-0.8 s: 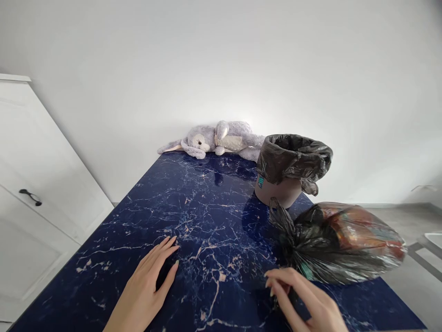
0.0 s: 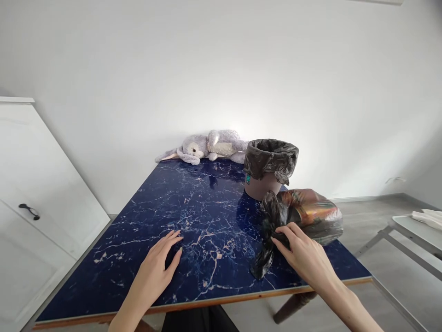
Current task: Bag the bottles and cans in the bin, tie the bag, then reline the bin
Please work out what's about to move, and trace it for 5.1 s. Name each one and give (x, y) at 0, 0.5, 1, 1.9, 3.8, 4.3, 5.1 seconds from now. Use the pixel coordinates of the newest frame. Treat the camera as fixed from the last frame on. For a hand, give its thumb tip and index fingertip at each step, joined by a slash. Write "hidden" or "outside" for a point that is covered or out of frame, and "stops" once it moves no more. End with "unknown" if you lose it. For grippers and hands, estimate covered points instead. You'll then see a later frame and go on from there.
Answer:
black plastic trash bag: (298, 224) (257, 235) (219, 230) (217, 242) (202, 263) (195, 279) (192, 274)
orange soda can: hidden (270, 224) (230, 218) (252, 278) stops
orange soda can: hidden (256, 204) (211, 202) (221, 235) stops
left hand: (181, 251)/(184, 238) (194, 262)/(198, 248) (186, 244)/(189, 242) (162, 217)/(166, 223) unknown
right hand: (275, 237)/(277, 234) (234, 264)/(234, 267) (226, 275)/(224, 273) (240, 295)/(237, 305) (200, 322)/(204, 313) (251, 249)/(250, 231) (261, 239)/(256, 228)

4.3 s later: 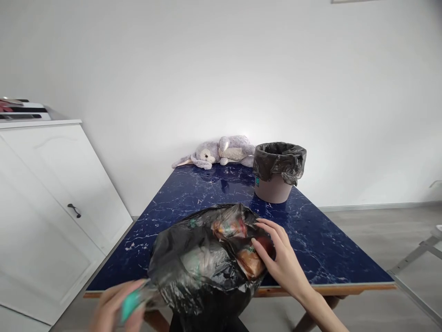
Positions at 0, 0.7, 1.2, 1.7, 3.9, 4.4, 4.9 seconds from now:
clear water bottle with teal cap: hidden (143, 207) (150, 205) (155, 203) stops
orange soda can: (253, 260) (253, 260) (253, 260) (253, 260) hidden hidden (118, 234)
right hand: (257, 240)/(256, 225) (268, 234)/(264, 224) (270, 232)/(265, 224) (270, 231)/(266, 225) (262, 238)/(259, 230) (275, 232)/(273, 233) (275, 231)/(274, 234)

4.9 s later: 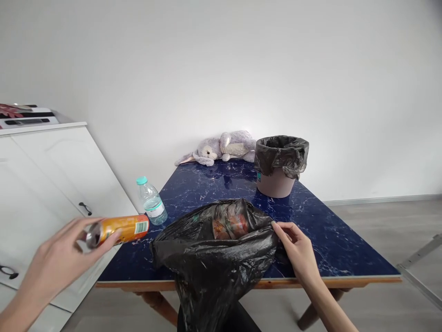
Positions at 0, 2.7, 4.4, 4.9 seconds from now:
orange soda can: (121, 230) (147, 216) stops
orange soda can: (230, 226) (207, 251) (130, 238) (130, 238)
left hand: (111, 233)/(106, 221) (198, 255)/(199, 229) (198, 260)/(209, 237) (212, 222)/(209, 207)

